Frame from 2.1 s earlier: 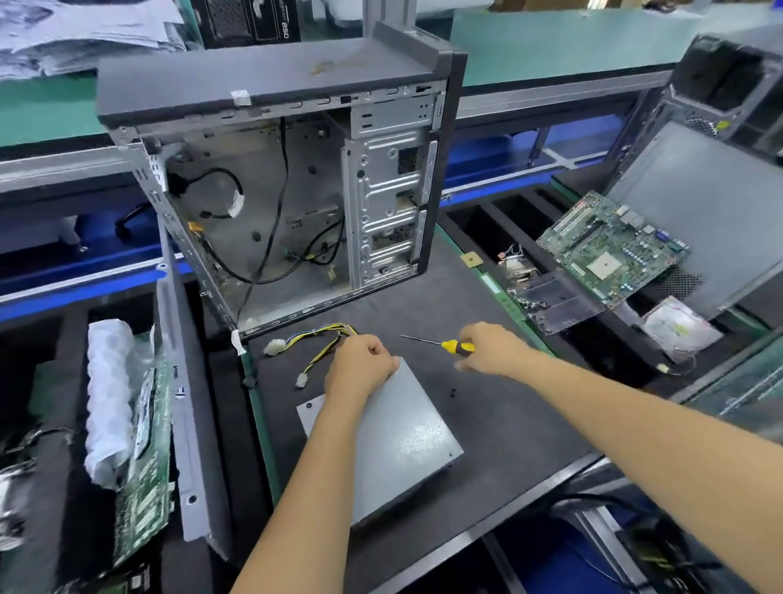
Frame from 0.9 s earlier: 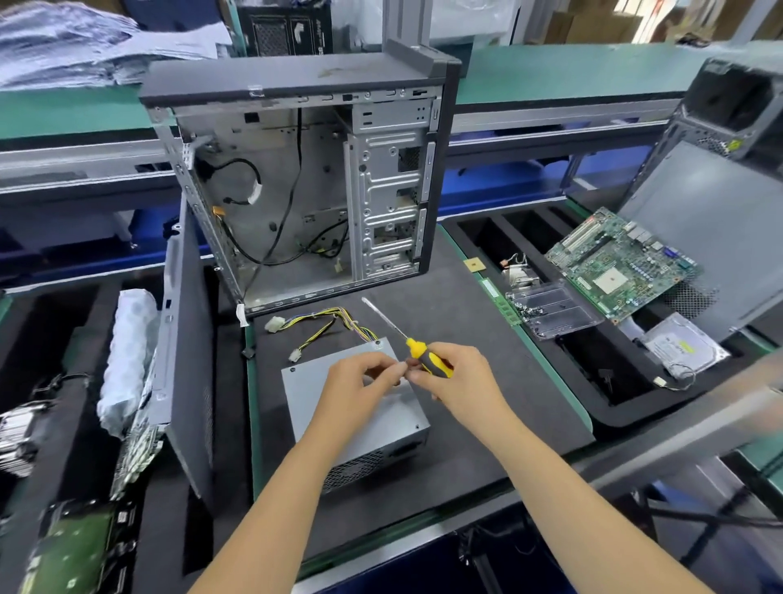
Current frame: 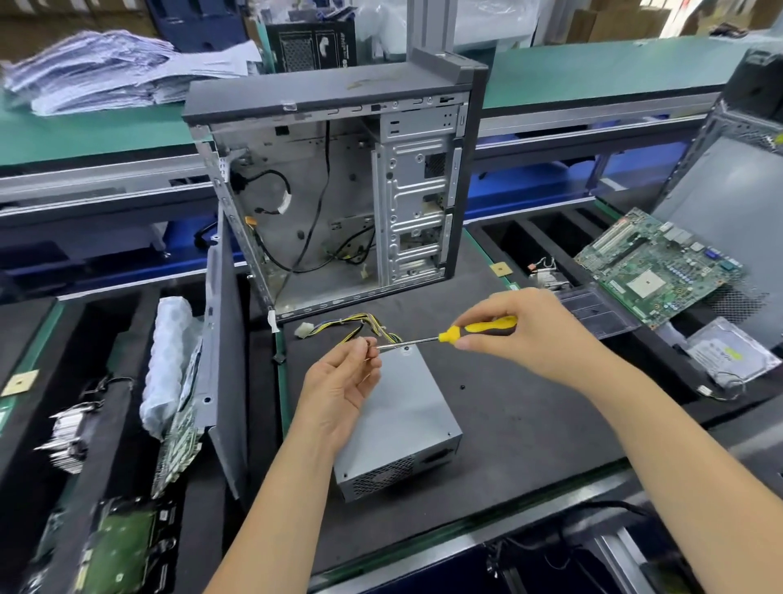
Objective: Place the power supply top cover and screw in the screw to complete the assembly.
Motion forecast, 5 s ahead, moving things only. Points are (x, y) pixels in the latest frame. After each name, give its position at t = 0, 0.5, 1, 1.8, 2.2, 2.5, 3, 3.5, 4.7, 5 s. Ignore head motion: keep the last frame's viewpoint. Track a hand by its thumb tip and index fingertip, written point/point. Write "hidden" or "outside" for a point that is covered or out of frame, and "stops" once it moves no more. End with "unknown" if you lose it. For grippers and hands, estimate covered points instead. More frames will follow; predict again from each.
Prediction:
yellow and black screwdriver: (451, 334) (449, 331) (440, 310) (434, 283) (467, 343) (474, 365) (480, 376) (473, 383) (456, 382) (462, 383)
small black screw: (374, 348) (374, 342) (381, 340) (382, 332) (440, 401) (444, 421) (452, 434) stops
left hand: (367, 344)/(378, 342) (372, 344)/(383, 342) (376, 343)/(388, 343) (377, 335)/(398, 335) (423, 414)/(436, 396) (426, 420)/(442, 411) (441, 432)/(445, 424) (453, 434)/(452, 430) (458, 412)/(453, 429) (457, 411)/(452, 425)
right hand: (454, 343)/(451, 332) (454, 338)/(450, 329) (459, 300)/(459, 294) (441, 248)/(447, 251) (462, 307)/(474, 309) (468, 328)/(480, 332) (473, 341)/(484, 344) (465, 351)/(474, 353) (438, 353)/(466, 340) (470, 356)/(454, 345)

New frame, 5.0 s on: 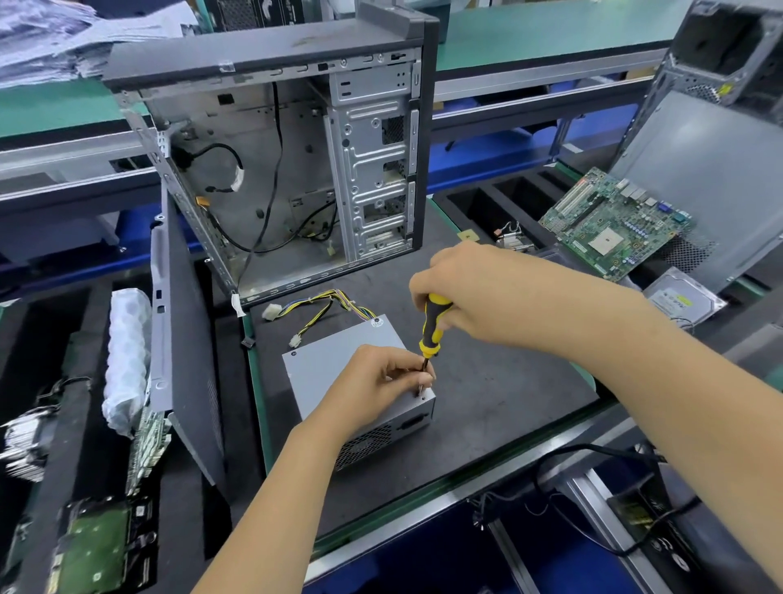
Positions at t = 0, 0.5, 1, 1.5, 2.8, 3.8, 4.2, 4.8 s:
yellow and black screwdriver: (429, 345) (436, 336) (437, 304) (430, 302) (434, 304) (445, 342) stops
small black screw: (421, 391) (418, 390) (404, 372) (392, 357) (401, 358) (422, 395) (422, 390) (430, 391)
left hand: (429, 375)/(425, 388) (418, 397)/(422, 384) (402, 375)/(399, 374) (399, 367)/(394, 362) (408, 371)/(404, 346) (421, 393)/(425, 391) (431, 396)/(425, 391) (438, 397)/(429, 394)
right hand: (436, 319)/(419, 309) (440, 309)/(430, 300) (459, 277)/(461, 271) (449, 267)/(441, 271) (435, 265)/(454, 266) (438, 306)/(461, 303) stops

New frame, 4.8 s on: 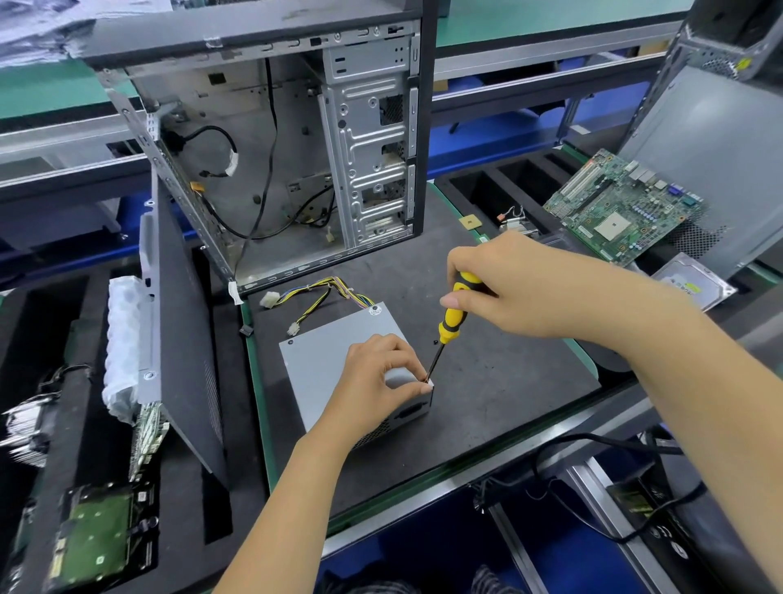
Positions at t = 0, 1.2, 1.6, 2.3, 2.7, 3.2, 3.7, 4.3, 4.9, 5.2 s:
yellow and black screwdriver: (448, 331) (441, 335) (439, 336) (430, 340) (423, 340) (424, 336) (424, 336) (429, 336) (423, 334) (427, 339)
left hand: (436, 386)/(427, 383) (421, 392)/(425, 380) (424, 391)/(422, 384) (431, 384)/(429, 378) (430, 382)/(431, 376) (428, 375)/(433, 374) (431, 373)/(439, 374) (431, 371)/(440, 366) (423, 361)/(434, 367) (437, 367)/(439, 369)
right hand: (439, 294)/(462, 291) (428, 301)/(454, 296) (426, 305)/(451, 299) (396, 304)/(463, 276) (387, 305)/(459, 276) (393, 302)/(442, 279) (425, 299)/(403, 293) (388, 289)/(465, 270) (411, 312)/(418, 289) (389, 306)/(458, 280)

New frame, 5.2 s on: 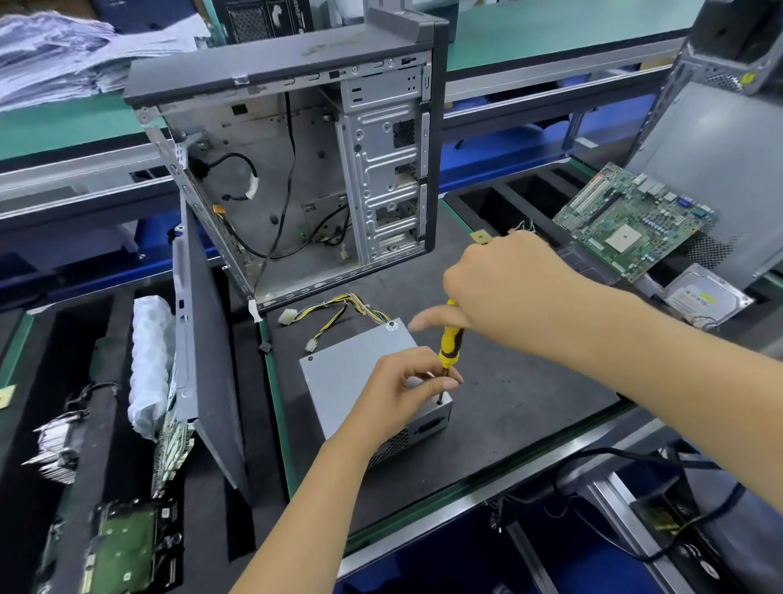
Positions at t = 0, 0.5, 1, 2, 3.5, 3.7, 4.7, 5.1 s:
yellow and black screwdriver: (448, 355) (440, 354) (446, 357) (500, 299) (343, 378) (353, 457) (358, 487) (357, 451)
left hand: (456, 382)/(458, 383) (452, 377)/(446, 378) (444, 371)/(457, 385) (445, 333)/(445, 330) (316, 385)/(320, 378) (326, 423)/(332, 411) (334, 454)/(339, 446) (341, 455)/(340, 446)
right hand: (411, 323)/(477, 297) (436, 328)/(429, 307) (412, 330)/(488, 308) (519, 270)/(535, 299) (339, 386)/(346, 388) (373, 462)/(345, 445) (378, 451)/(352, 451) (352, 458)/(335, 455)

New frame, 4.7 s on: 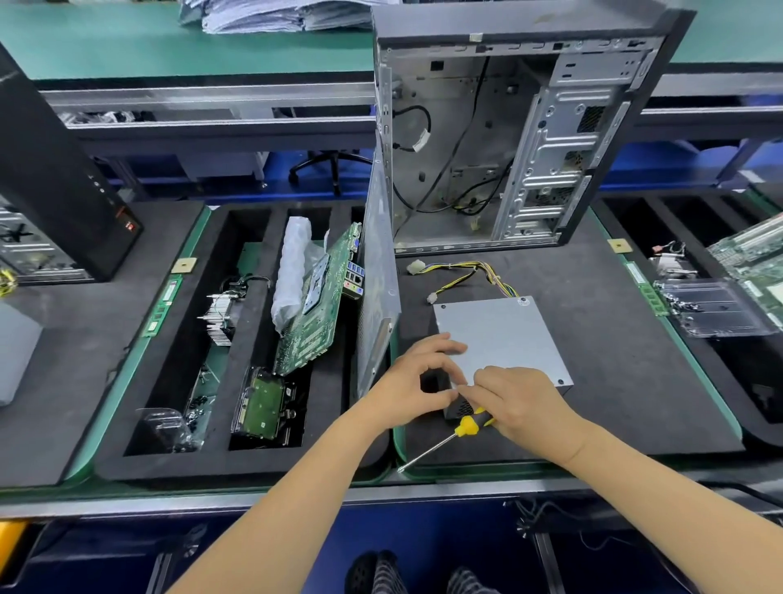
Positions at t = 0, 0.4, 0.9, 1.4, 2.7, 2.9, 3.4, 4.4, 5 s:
yellow and black screwdriver: (467, 426) (478, 396) (488, 404) (493, 403) (505, 353) (503, 354) (492, 353) (479, 350) (481, 354)
left hand: (455, 391)/(461, 386) (461, 395)/(461, 387) (460, 393)/(461, 385) (460, 395)/(458, 387) (460, 396)/(458, 390) (460, 396)/(458, 390) (459, 396)/(459, 389) (467, 404)/(458, 391) (480, 379)/(476, 370)
right hand: (490, 404)/(470, 394) (470, 400)/(458, 392) (488, 402)/(455, 390) (497, 399)/(455, 389) (493, 353)/(504, 339) (489, 353)/(498, 338) (484, 344)/(484, 325) (488, 319)/(489, 320) (475, 313)/(488, 315)

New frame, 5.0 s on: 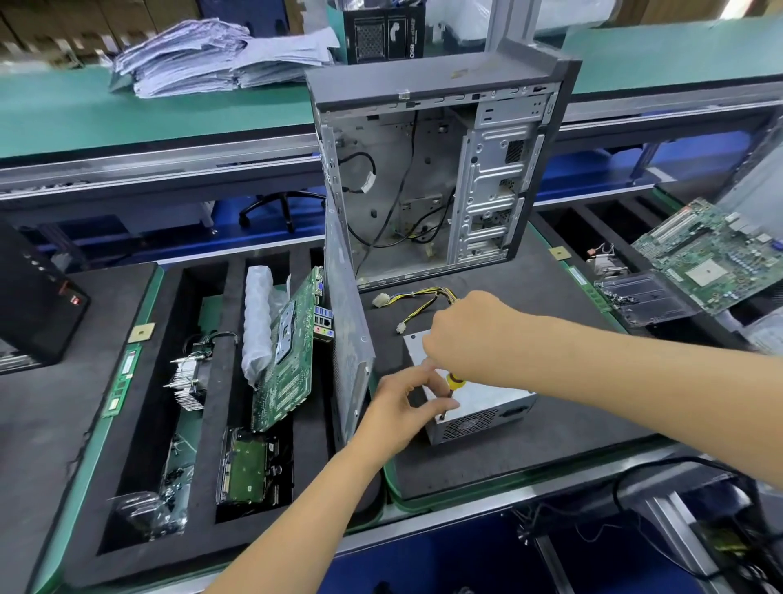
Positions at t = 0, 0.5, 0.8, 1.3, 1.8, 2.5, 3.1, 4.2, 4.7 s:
yellow and black screwdriver: (455, 381) (448, 384) (454, 380) (457, 377) (457, 381) (447, 374) (449, 365) (516, 342) (513, 322)
gray power supply with cables: (470, 386) (470, 386) (470, 386) (470, 386) (470, 386) (470, 386) (470, 386) (472, 374) (469, 347)
left hand: (458, 403)/(453, 397) (453, 394)/(464, 387) (459, 402)/(462, 397) (458, 394)/(464, 376) (462, 395)/(466, 392) (442, 383)/(443, 373) (454, 377)/(459, 355) (450, 407)/(431, 381) (444, 370)/(430, 354)
right hand: (444, 343)/(455, 344) (437, 343)/(459, 342) (431, 335)/(450, 333) (428, 339)/(482, 324) (434, 327)/(477, 329) (458, 348)/(424, 334) (454, 342)/(442, 329) (516, 393)/(535, 373) (509, 356)/(531, 349)

